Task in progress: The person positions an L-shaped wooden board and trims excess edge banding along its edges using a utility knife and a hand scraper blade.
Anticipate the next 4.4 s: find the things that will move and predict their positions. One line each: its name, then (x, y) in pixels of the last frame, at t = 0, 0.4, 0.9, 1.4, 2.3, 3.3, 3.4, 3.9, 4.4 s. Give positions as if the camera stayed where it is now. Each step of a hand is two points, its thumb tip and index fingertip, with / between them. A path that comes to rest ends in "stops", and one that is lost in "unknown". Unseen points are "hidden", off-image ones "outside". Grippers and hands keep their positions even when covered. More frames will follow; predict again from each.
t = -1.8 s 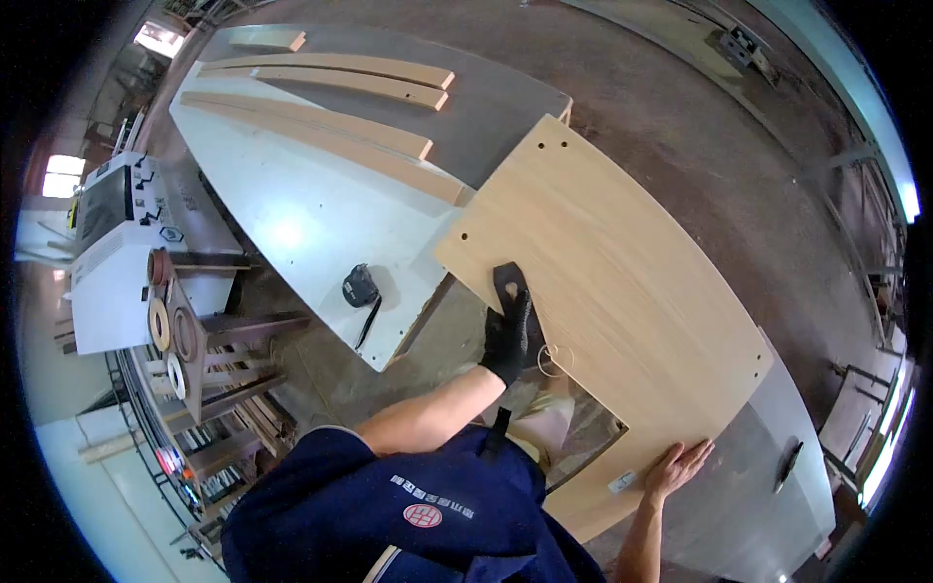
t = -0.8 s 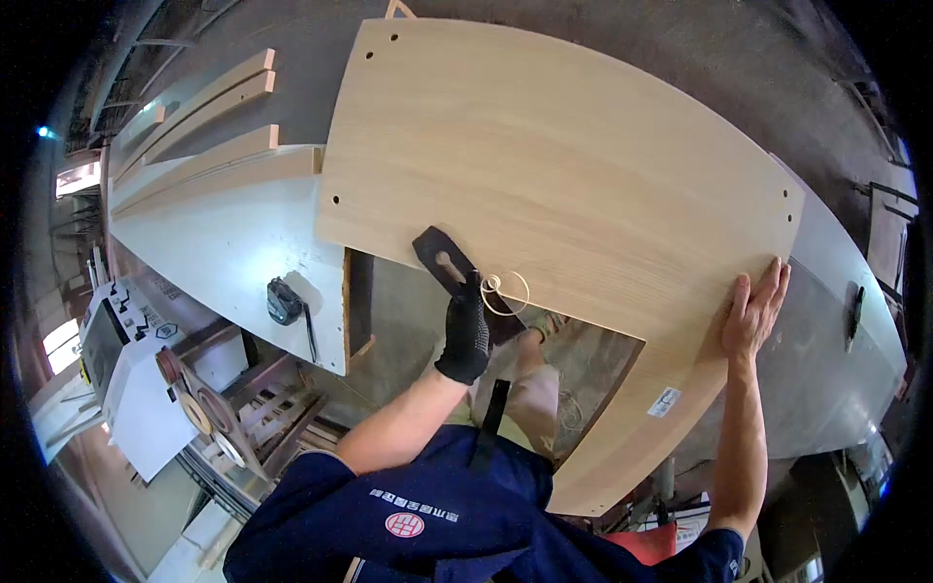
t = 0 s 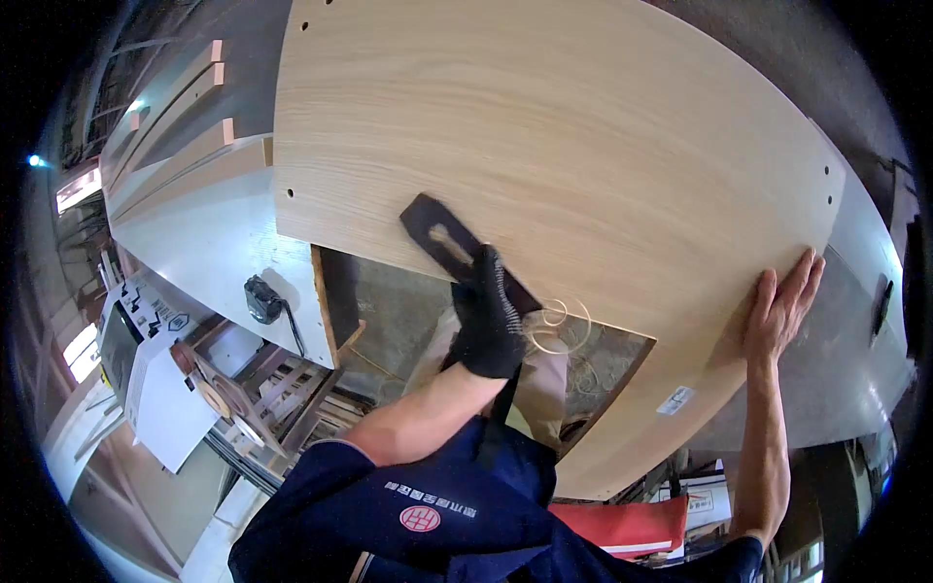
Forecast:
L-shaped wooden board: (583, 175) (610, 182) (635, 192) (666, 200) (685, 228) (687, 218) (684, 211) (675, 201) (671, 196)
black slotted scraper blade: (469, 258) (514, 282) (554, 296) (589, 286) (549, 320) (642, 317) (648, 316) (650, 313) (657, 313)
curled edge banding strip: (557, 325) (581, 334) (623, 355) (661, 352) (644, 371) (720, 332) (707, 343) (703, 338) (713, 335)
left hand: (484, 255)/(482, 248) (530, 280)/(541, 278) (569, 287)/(577, 294) (600, 276)/(600, 273) (547, 309)/(562, 308) (621, 349)/(617, 346) (625, 346)/(621, 345) (637, 351)/(630, 351) (641, 351)/(633, 348)
right hand: (774, 271)/(813, 252) (772, 273)/(814, 254) (771, 272)/(816, 257) (773, 273)/(819, 260) (670, 379)/(693, 351) (699, 323)/(756, 283) (696, 318)/(754, 275) (696, 319)/(722, 282) (706, 321)/(719, 293)

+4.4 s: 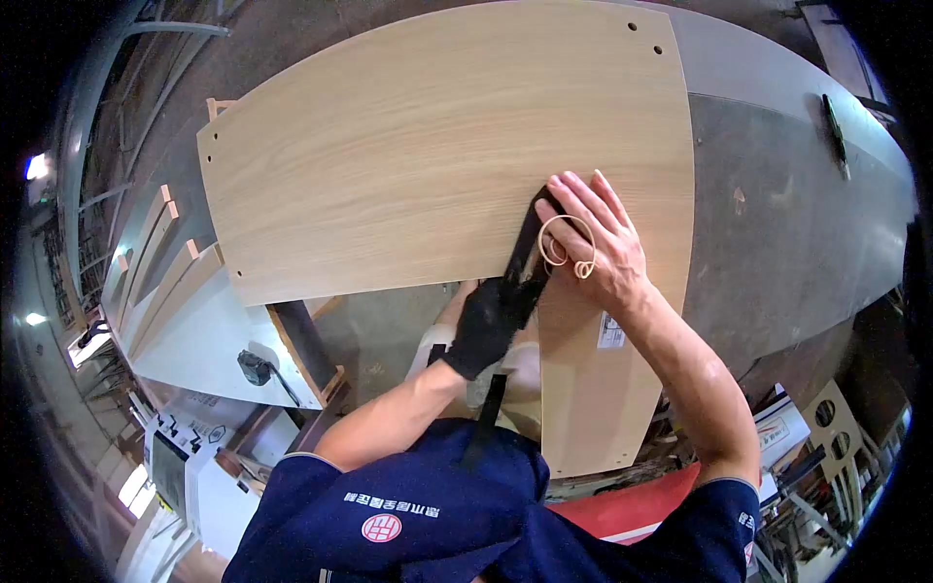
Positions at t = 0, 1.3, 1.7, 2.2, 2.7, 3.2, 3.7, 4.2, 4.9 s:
L-shaped wooden board: (488, 153) (521, 170) (521, 170) (523, 174) (532, 169) (548, 168) (552, 188) (546, 193) (541, 198)
black slotted scraper blade: (529, 255) (521, 312) (521, 312) (517, 309) (527, 367) (548, 372) (517, 386) (528, 410) (530, 435)
curled edge banding strip: (567, 245) (626, 344) (618, 384) (607, 344) (569, 414) (549, 453) (560, 444) (558, 457) (550, 467)
left hand: (528, 295)/(524, 296) (510, 344)/(513, 347) (554, 319)/(537, 318) (551, 316)/(544, 307) (552, 373)/(548, 351) (565, 386)/(560, 365) (531, 401)/(522, 396) (559, 417)/(552, 407) (560, 438)/(553, 433)
right hand: (557, 237)/(542, 204) (666, 324)/(705, 297) (640, 396)/(660, 393) (640, 393)/(643, 394) (642, 394)/(644, 396) (647, 404)/(648, 402) (629, 450)/(629, 446) (633, 442)/(628, 445) (635, 442)/(626, 445)

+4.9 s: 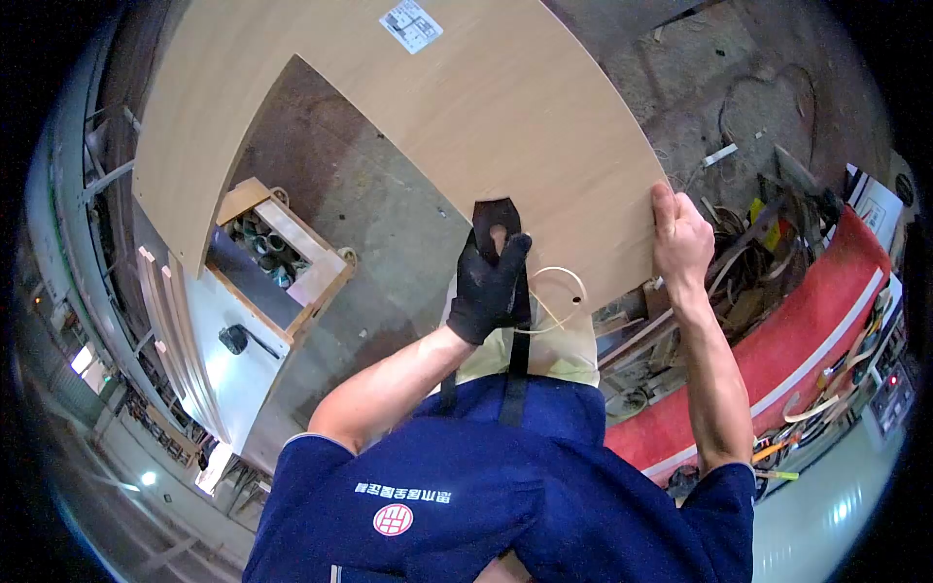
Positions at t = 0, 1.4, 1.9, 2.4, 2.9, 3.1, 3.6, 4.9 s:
L-shaped wooden board: (321, 23) (241, 27) (242, 33) stops
black slotted scraper blade: (503, 262) (547, 288) (489, 171) (583, 12) outside stops
left hand: (529, 234)/(519, 234) (546, 316)/(534, 311) (471, 193)/(470, 193) outside (505, 115)/(470, 106) (513, 236)/(468, 234) (515, 284)/(483, 277) (540, 382)/(527, 362)
right hand: (658, 187)/(668, 218) (666, 199)/(669, 212) (695, 239)/(684, 253) (747, 250)/(737, 258) unknown

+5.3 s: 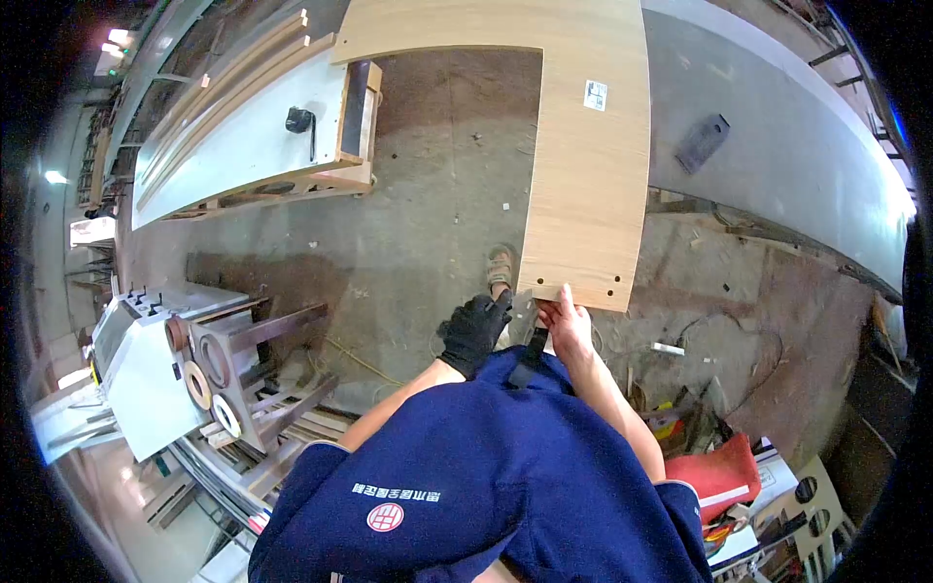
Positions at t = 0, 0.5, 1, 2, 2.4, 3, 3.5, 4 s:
L-shaped wooden board: (536, 20) (533, 14) (534, 16) (529, 13) (509, 21) stops
black utility knife: (496, 305) (483, 276) (490, 207) (493, 175) (506, 98) (506, 96) (508, 66) (507, 67)
left hand: (501, 319)/(507, 295) (502, 282)/(513, 260) (509, 211)/(523, 191) (513, 171)/(526, 155) (526, 98)/(537, 81) (529, 96)/(536, 81) (532, 66)/(532, 57) (532, 63)/(532, 54)
right hand: (567, 287)/(551, 290) (566, 287)/(551, 291) (566, 288)/(552, 292) (567, 296)/(556, 300) (609, 250)/(607, 252) (564, 99)/(565, 73) (554, 73)/(553, 50) (549, 68)/(550, 44)

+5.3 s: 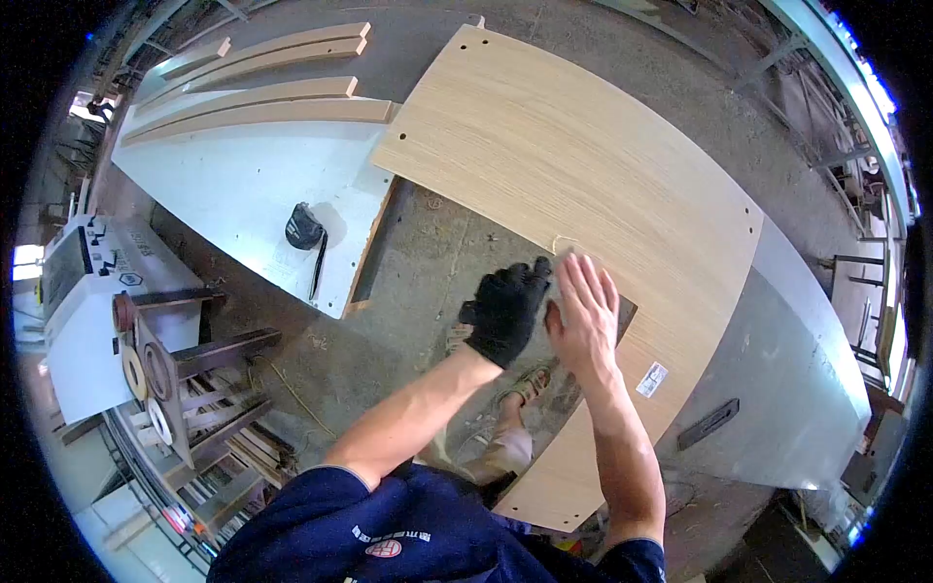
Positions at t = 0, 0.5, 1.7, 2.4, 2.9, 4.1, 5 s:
L-shaped wooden board: (605, 189) (605, 189) (605, 189) (605, 189) (613, 195) (674, 254) (673, 233)
black utility knife: (506, 291) (445, 256) (336, 218) (357, 378) (435, 220) (533, 285) (539, 219)
left hand: (533, 287)/(537, 265) (468, 249)/(466, 220) (357, 212)/(350, 189) (383, 372)/(373, 359) (426, 169)/(424, 179) (548, 267)/(546, 272) (544, 225)/(559, 192)
right hand: (555, 307)/(563, 262) (489, 262)/(484, 214) (404, 207)/(404, 176) (457, 350)/(468, 329) (608, 427)/(651, 416) (724, 345)/(750, 328) (721, 342)/(744, 324)

